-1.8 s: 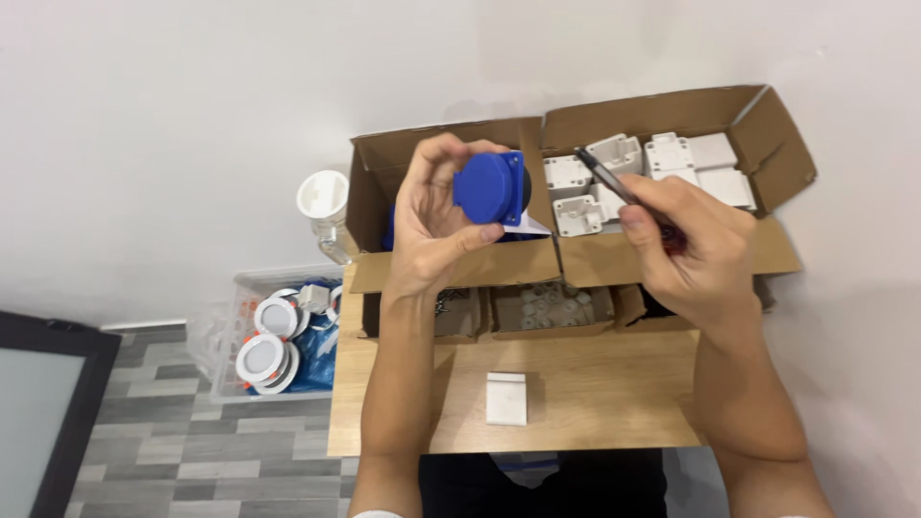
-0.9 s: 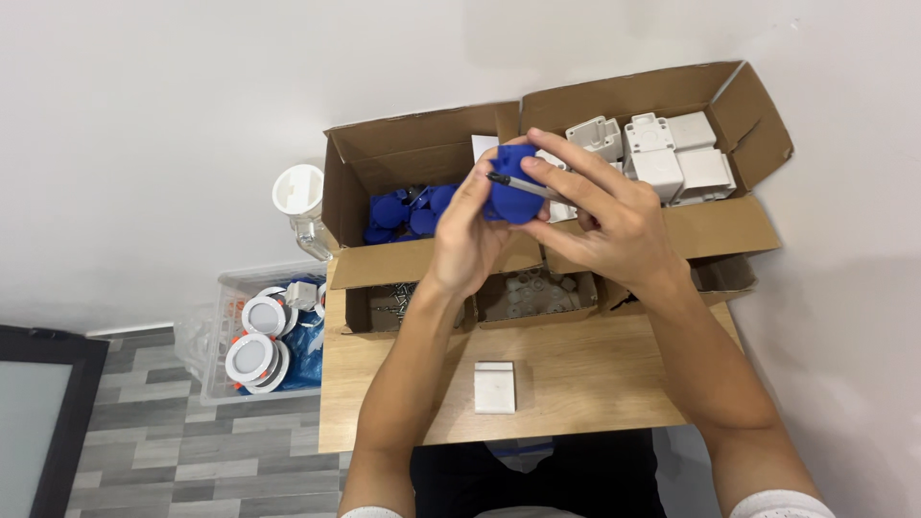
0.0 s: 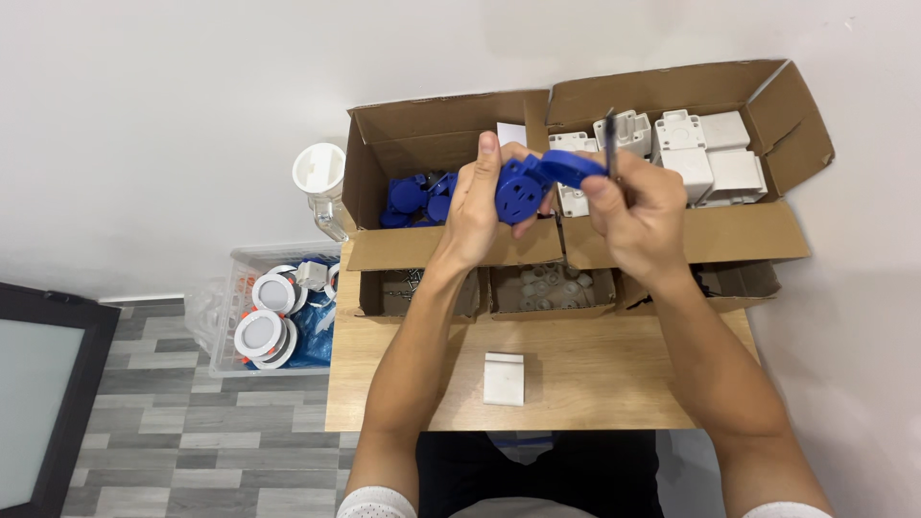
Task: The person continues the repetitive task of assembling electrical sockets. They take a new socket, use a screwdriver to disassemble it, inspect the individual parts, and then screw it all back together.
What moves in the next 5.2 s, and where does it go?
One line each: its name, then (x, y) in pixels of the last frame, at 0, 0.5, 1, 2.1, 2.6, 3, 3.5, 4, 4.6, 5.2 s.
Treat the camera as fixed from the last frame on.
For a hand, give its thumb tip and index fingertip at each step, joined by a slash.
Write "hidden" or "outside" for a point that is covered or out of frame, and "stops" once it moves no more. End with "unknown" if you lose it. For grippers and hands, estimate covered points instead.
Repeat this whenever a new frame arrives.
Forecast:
blue socket with flip lid: (530, 187) (526, 197) (530, 194) (544, 179) (506, 171) (422, 152) hidden hidden hidden hidden
orange-handled screwdriver: (612, 165) (611, 183) (562, 232) (612, 175) (620, 198) (534, 346) (530, 365) (559, 279) (632, 242) (648, 211)
white socket housing: (504, 378) (504, 378) (504, 378) (504, 378) (504, 378) (504, 378) (499, 382) (525, 277) (565, 217) (560, 198)
left hand: (488, 138)/(557, 175) (487, 142)/(554, 193) (497, 155)/(549, 164) (577, 225)/(543, 129) (517, 195)/(511, 129) (441, 171)/(426, 127) (421, 157)/(412, 134) (490, 204)/(477, 170) (571, 258)/(561, 150) (562, 230)/(534, 176)
right hand: (586, 174)/(576, 196) (576, 196)/(575, 195) (528, 223)/(542, 180) (585, 178)/(578, 150) (559, 204)/(574, 157) (514, 396)/(491, 358) (522, 407)/(499, 372) (541, 320)/(536, 252) (566, 247)/(629, 211) (615, 233)/(592, 165)

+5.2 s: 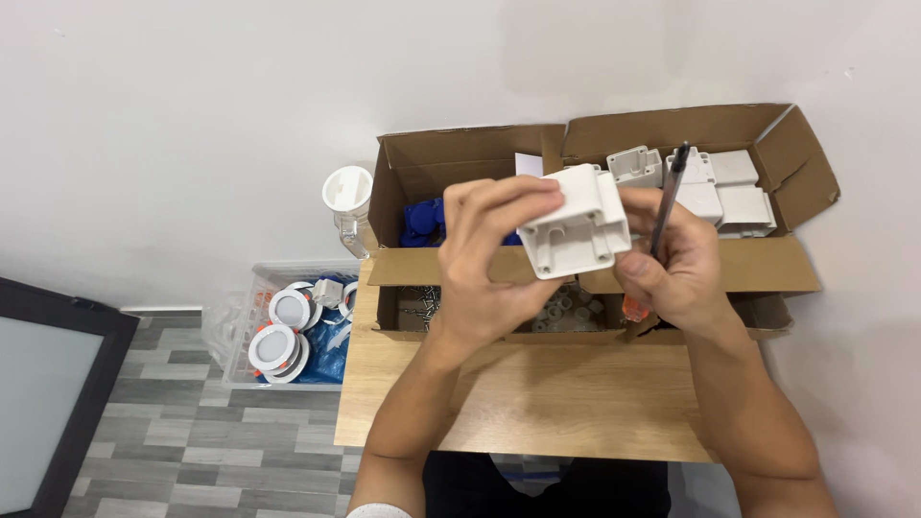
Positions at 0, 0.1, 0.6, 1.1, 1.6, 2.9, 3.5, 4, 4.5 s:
orange-handled screwdriver: (658, 237) (657, 233) (704, 266) (625, 283) (625, 268) (655, 251) (675, 254) stops
white socket housing: (574, 222) (580, 223) (600, 224) (578, 234) (576, 239) (598, 246) stops
left hand: (576, 251)/(550, 200) (583, 246)/(576, 214) (600, 301)/(581, 181) (591, 284)/(544, 217) (625, 308)/(535, 202) (643, 314)/(575, 222) (628, 339)/(560, 204) (624, 342)/(559, 207) (624, 345)/(562, 215)
right hand: (625, 256)/(605, 193) (606, 259)/(601, 191) (614, 244)/(652, 204) (564, 308)/(613, 223) (610, 314)/(589, 224) (617, 286)/(615, 200) (644, 278)/(620, 206) stops

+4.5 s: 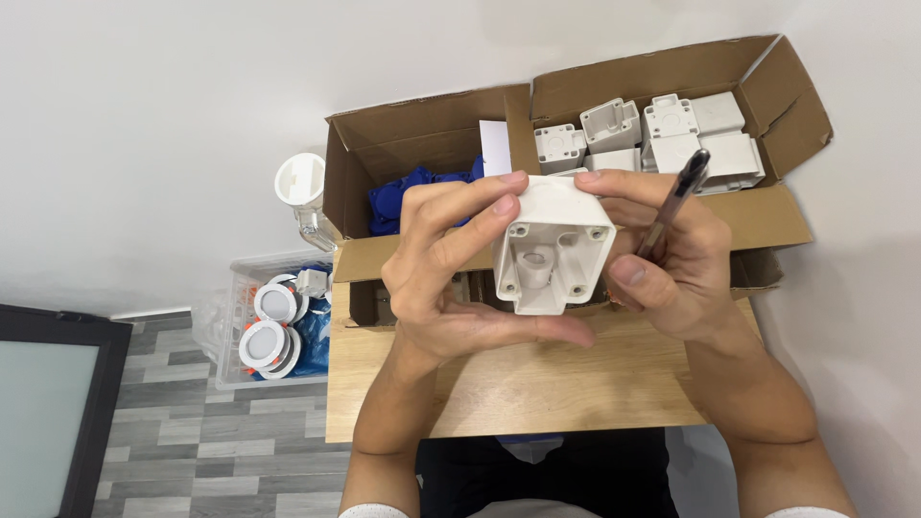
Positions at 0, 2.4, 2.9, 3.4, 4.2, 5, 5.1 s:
orange-handled screwdriver: (655, 233) hidden hidden hidden (662, 242) (705, 226) (693, 210)
white socket housing: (551, 243) (513, 199) (507, 185) (505, 185) (570, 226) (572, 199) (572, 195)
left hand: (597, 339)/(510, 205) (538, 235)/(465, 154) (530, 234)/(452, 148) (559, 264)/(448, 158) (565, 283)/(546, 236) (553, 254)/(539, 198) (544, 249)/(546, 217)

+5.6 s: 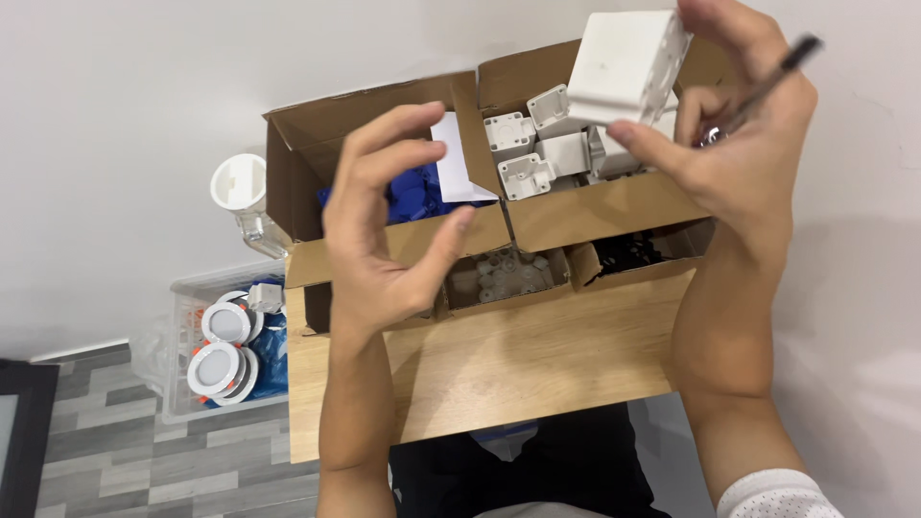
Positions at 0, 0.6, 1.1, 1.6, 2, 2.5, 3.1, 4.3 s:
orange-handled screwdriver: (737, 114) (561, 143) (554, 258) (471, 354) (574, 320) (573, 331) (570, 321) (576, 349)
white socket housing: (627, 69) (518, 110) (518, 110) hidden hidden hidden hidden hidden
assembled white and blue socket: hidden hidden hidden (301, 310) (301, 310) (309, 290) (240, 343) (482, 438)
left hand: (469, 203)/(438, 150) (381, 219)/(361, 198) (91, 402)/(68, 376) (124, 366)/(114, 362) (280, 328)/(270, 322) (348, 295)/(339, 265) (274, 335)/(239, 346) (485, 442)/(480, 406)
right hand: (618, 117)/(689, 7) (562, 150)/(522, 80) (518, 291)/(502, 239) (482, 368)/(450, 372) (572, 322)/(547, 321) (568, 329)/(561, 330) (565, 321)/(556, 318) (492, 433)/(486, 397)

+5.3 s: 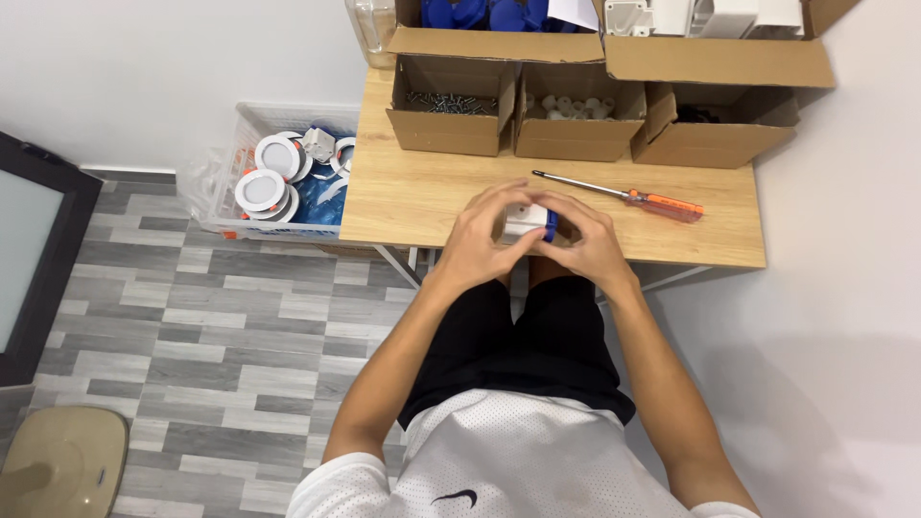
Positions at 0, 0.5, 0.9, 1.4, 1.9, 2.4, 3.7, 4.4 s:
white cable gland nut: (521, 210) (525, 210) (523, 209) (527, 207) (526, 146) (533, 101) hidden hidden
left hand: (542, 230)/(530, 210) (519, 220)/(525, 201) (520, 221)/(518, 199) (530, 217)/(545, 201) (533, 154)/(532, 136) (525, 95)/(538, 90) (584, 229)/(588, 215) (550, 416)/(581, 407)
right hand: (528, 240)/(536, 201) (525, 242)/(535, 199) (524, 242)/(535, 201) (529, 242)/(542, 199) (530, 235)/(540, 193) (532, 232)/(541, 189) (542, 239)/(550, 197) (661, 222)/(676, 206)

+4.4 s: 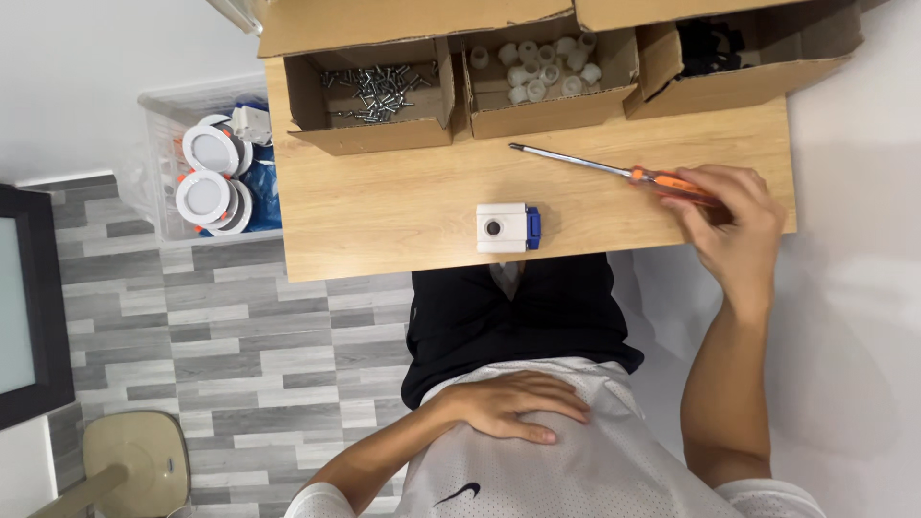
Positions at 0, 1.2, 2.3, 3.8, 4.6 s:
orange-handled screwdriver: (622, 171) (654, 253) (645, 257) (644, 261) (645, 264)
left hand: (554, 442)/(587, 421) (548, 255)/(528, 211) (537, 250)/(527, 212) stops
right hand: (665, 194)/(684, 174) (734, 260)/(736, 251) (704, 278)/(709, 255) (708, 251)/(688, 254) (704, 266)/(702, 259)

